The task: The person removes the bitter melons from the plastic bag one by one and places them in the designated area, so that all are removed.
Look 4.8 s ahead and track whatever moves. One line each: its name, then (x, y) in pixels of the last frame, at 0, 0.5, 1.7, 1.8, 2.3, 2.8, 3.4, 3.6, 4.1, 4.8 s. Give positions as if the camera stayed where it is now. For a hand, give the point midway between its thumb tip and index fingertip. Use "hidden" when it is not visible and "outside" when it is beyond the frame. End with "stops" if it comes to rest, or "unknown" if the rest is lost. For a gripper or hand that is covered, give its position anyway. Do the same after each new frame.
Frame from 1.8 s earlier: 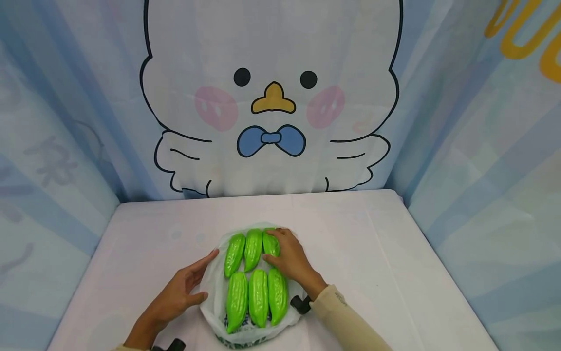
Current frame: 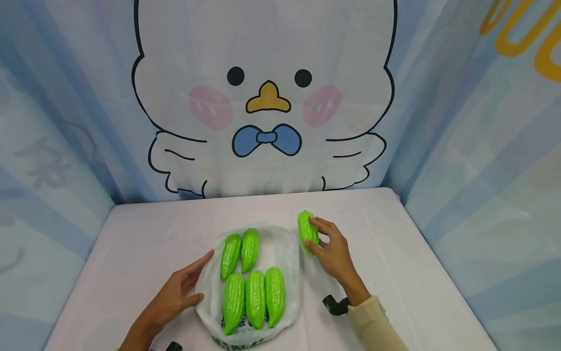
green bitter melon: (250, 250) (250, 250) (250, 250) (250, 250) (250, 250) (250, 250) (249, 250) (254, 247) (259, 245) (268, 244)
right hand: (308, 230) (313, 234) (308, 230) (304, 229) (280, 237) (257, 246) (248, 247) (250, 244) (258, 243) (268, 245)

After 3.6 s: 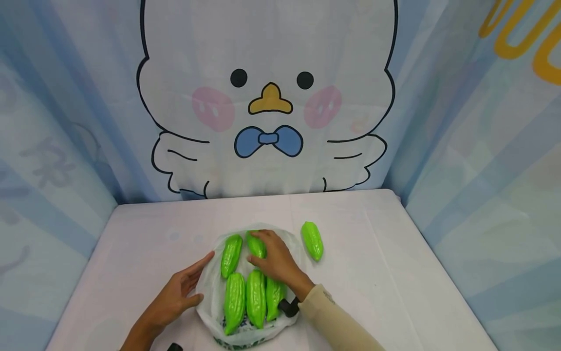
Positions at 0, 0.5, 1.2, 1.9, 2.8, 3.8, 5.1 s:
green bitter melon: (256, 247) (261, 245) (270, 244) (299, 230) (330, 227) (333, 236) (334, 238)
right hand: (252, 244) (259, 243) (270, 244) (298, 233) (329, 227) (333, 236) (309, 229)

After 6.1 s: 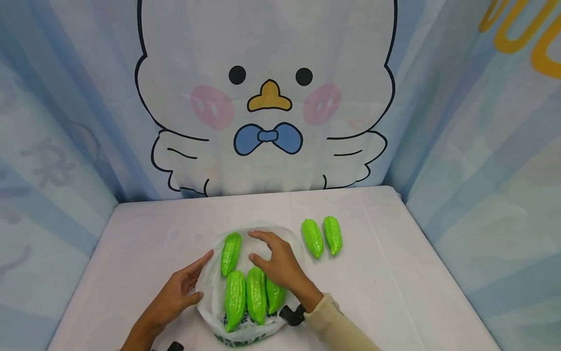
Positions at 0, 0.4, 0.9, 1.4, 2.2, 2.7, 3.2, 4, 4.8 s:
green bitter melon: (231, 253) (231, 253) (230, 252) (234, 248) (244, 247) (252, 246) (273, 233) (315, 222) (346, 225)
right hand: (252, 243) (237, 248) (232, 247) (234, 244) (245, 245) (255, 247) (276, 237) (318, 225) (349, 228)

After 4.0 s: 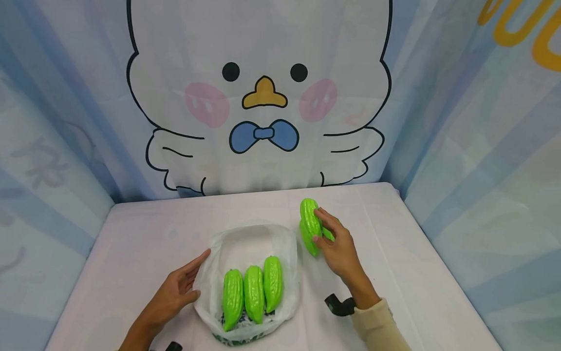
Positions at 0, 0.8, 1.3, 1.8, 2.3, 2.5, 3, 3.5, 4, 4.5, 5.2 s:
green bitter melon: (311, 219) (343, 222) (351, 227) (350, 229) stops
right hand: (315, 223) (346, 225) (354, 228) (353, 230) (353, 229) (353, 229) (339, 231) (317, 241) (286, 263) (271, 276) (274, 272)

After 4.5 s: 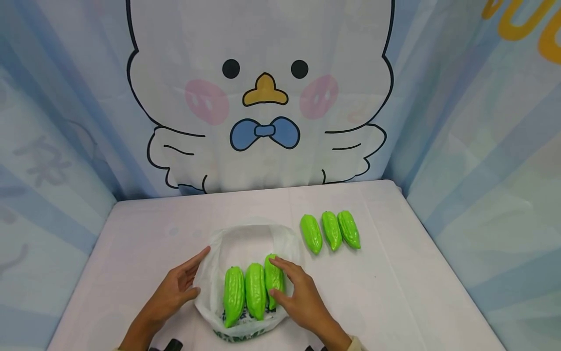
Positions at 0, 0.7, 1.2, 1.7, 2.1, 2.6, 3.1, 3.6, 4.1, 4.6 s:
green bitter melon: (274, 280) (279, 271) (281, 269) (296, 263) (313, 264) (326, 269) (329, 272) (327, 275) (325, 276) (323, 280)
right hand: (272, 273) (275, 270) (279, 269) (295, 262) (312, 263) (326, 268) (328, 270) (325, 271) (325, 270) (311, 264)

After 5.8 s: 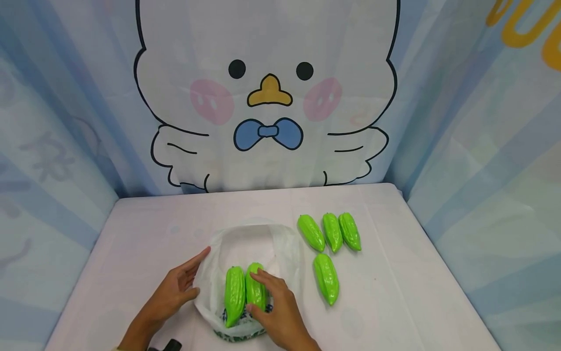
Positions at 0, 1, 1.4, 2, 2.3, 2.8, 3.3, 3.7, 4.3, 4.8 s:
green bitter melon: (256, 289) (264, 279) (277, 273) (304, 264) (319, 260) (339, 261) (348, 269) (347, 274) (348, 271) (351, 270)
right hand: (250, 287) (262, 278) (274, 272) (303, 263) (318, 260) (338, 260) (347, 269) (345, 272) (346, 268) (345, 264)

